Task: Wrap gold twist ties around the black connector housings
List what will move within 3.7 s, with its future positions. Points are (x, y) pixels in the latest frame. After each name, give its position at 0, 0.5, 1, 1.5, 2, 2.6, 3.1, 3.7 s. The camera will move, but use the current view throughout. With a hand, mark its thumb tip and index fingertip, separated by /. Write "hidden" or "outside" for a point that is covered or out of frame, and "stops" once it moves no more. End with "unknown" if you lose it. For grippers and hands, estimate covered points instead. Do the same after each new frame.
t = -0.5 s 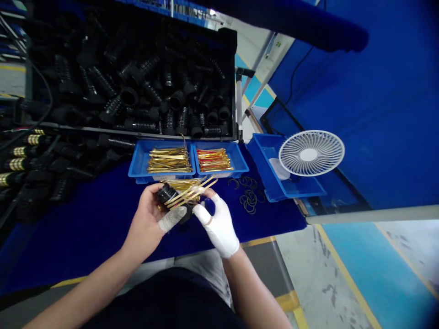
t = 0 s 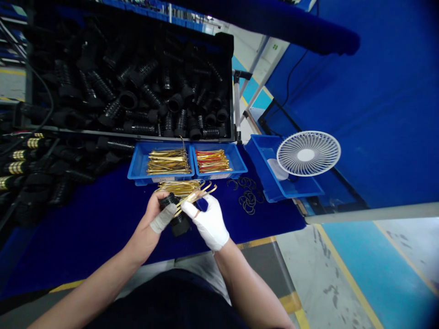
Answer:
black connector housing: (176, 215) (164, 176) (175, 181) (176, 189) (193, 202) (200, 192) (199, 193) (192, 233)
bunch of gold ties: (193, 197) (178, 162) (179, 179) (177, 184) (196, 194) (199, 196) (197, 196) (190, 237)
black rubber ring: hidden hidden hidden hidden (231, 187) (214, 196) (210, 198) (196, 227)
left hand: (178, 209)/(172, 198) (171, 165)/(167, 161) (180, 168)/(176, 164) (178, 167)/(176, 171) (199, 190)/(203, 185) (212, 198)/(203, 177) (211, 201)/(204, 178) (193, 204)/(215, 222)
right hand: (181, 203)/(182, 197) (175, 190)/(172, 188) (180, 193)/(179, 181) (189, 206)/(189, 188) (234, 189)/(231, 184) (221, 200)/(219, 197) (217, 204)/(213, 202) (197, 230)/(198, 215)

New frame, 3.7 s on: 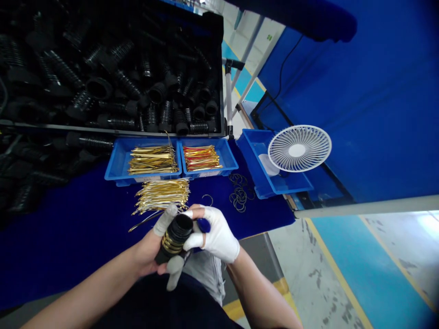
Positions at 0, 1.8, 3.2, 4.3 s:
black connector housing: (174, 239) (182, 230) (184, 203) (31, 234)
bunch of gold ties: (172, 243) (180, 235) (180, 207) hidden
black rubber ring: (180, 232) (182, 223) hidden hidden
left hand: (176, 206)/(202, 224) (178, 201)/(203, 219) (192, 214)/(192, 186) (64, 233)/(52, 215)
right hand: (179, 237)/(181, 218) (188, 224)/(188, 211) (194, 211)/(196, 202) (147, 232)/(138, 222)

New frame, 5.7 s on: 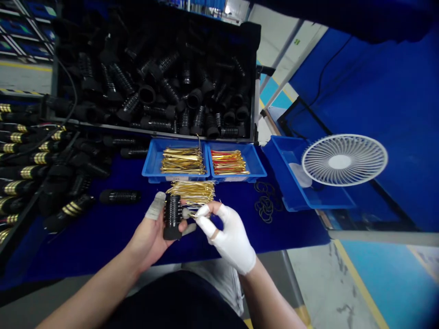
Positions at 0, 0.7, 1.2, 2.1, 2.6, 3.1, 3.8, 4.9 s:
black connector housing: (173, 217) (142, 177) (177, 211) (188, 264) (207, 244) (196, 245) (189, 235) (148, 204)
gold tie with white wire: (194, 214) (197, 208) (190, 207) (219, 261) (170, 274) (167, 278) (163, 277) (153, 194)
left hand: (165, 195)/(185, 202) (148, 163)/(164, 175) (168, 185)/(190, 195) (196, 227)/(206, 246) (199, 228)/(202, 213) (200, 235)/(204, 237) (188, 224)/(189, 232) (140, 184)/(156, 184)
right hand: (199, 216)/(200, 221) (208, 208)/(210, 216) (192, 209)/(194, 219) (202, 244)/(200, 243) (212, 228)/(214, 236) (208, 254)/(207, 260) (204, 226)/(191, 240) unknown

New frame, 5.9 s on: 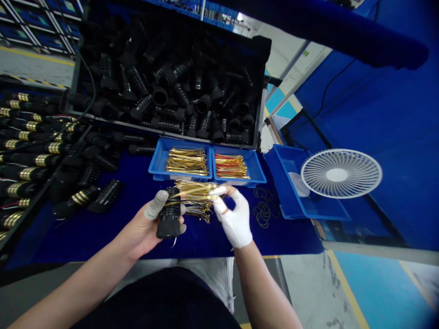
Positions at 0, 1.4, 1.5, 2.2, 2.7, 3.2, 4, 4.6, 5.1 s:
black connector housing: (169, 214) (195, 239) (195, 235) (195, 229) (174, 223) (179, 209) (173, 211) (182, 198) (186, 203)
gold tie with white wire: (180, 195) (164, 264) (164, 261) (179, 250) (178, 221) (178, 198) (176, 201) (186, 190) (200, 194)
gold tie with white wire: hidden (171, 259) (171, 256) (185, 247) (181, 220) (179, 200) (176, 204) (187, 194) (201, 197)
gold tie with red wire: hidden hidden hidden hidden (219, 160) (229, 144) (246, 154) (238, 190) (205, 209)
left hand: (171, 194)/(184, 197) (203, 230)/(206, 229) (201, 227)/(203, 224) (195, 217)/(199, 215) (178, 195)/(189, 211) (173, 193)/(187, 192) (175, 195)/(185, 193) (180, 182)/(191, 183) (205, 212)/(196, 190)

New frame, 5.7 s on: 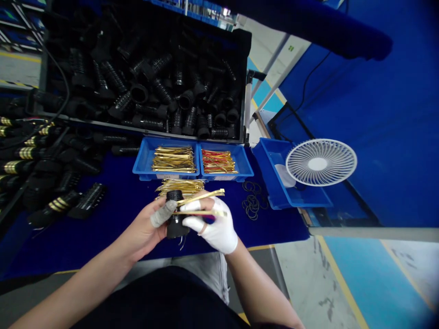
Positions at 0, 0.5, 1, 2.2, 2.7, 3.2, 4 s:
black connector housing: (176, 214) (182, 218) (186, 229) (182, 222) (179, 221) (154, 212) (157, 196)
gold tie with white wire: (200, 196) (178, 224) (150, 259) (165, 252) (158, 239) (159, 218) (159, 188)
gold tie with white wire: (202, 197) (180, 225) (154, 259) (167, 254) (159, 240) (160, 220) (160, 190)
gold tie with red wire: (195, 213) (185, 219) (154, 263) (163, 261) (192, 221) (214, 196) hidden
left hand: (176, 204)/(184, 202) (179, 205)/(190, 198) (191, 222)/(194, 215) (192, 222)/(187, 215) (187, 213)/(187, 205) (153, 191)/(162, 194) (154, 183)/(166, 181)
right hand: (187, 215)/(189, 211) (194, 215)/(196, 219) (195, 219)/(196, 224) (192, 226)/(191, 221) (198, 221)/(191, 214) (242, 190)/(238, 185) (226, 189)/(225, 188)

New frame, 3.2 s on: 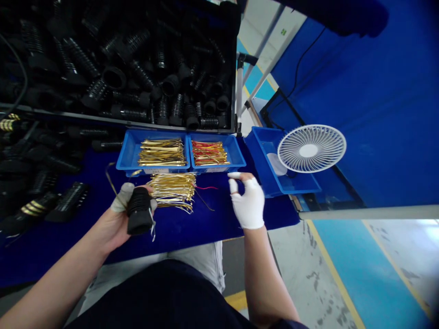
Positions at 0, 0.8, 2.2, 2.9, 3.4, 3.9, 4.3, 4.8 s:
black connector housing: (140, 210) (141, 193) (157, 201) (148, 202) (167, 206) (169, 213) (171, 219) (168, 215)
gold tie with white wire: (145, 216) (143, 184) hidden hidden (192, 189) (160, 226) (126, 264) (145, 251)
gold tie with white wire: (146, 218) (144, 186) hidden hidden (193, 191) (162, 227) (130, 263) (149, 250)
gold tie with black wire: (204, 200) (208, 195) (173, 202) (175, 201) (192, 195) (178, 220) (137, 255) (152, 247)
left hand: (137, 188)/(148, 191) (137, 179)/(150, 176) (152, 186)/(168, 177) (161, 195)/(164, 188) (167, 200)/(171, 184) (166, 197)/(175, 184) (176, 212)/(181, 202) (175, 211)/(175, 204)
right hand: (233, 181)/(229, 176) (215, 180)/(214, 179) (173, 207)/(172, 209) (195, 190)/(191, 188) (179, 200)/(185, 202) (183, 206)/(185, 213) (184, 210)/(186, 216) (248, 200)/(226, 223)

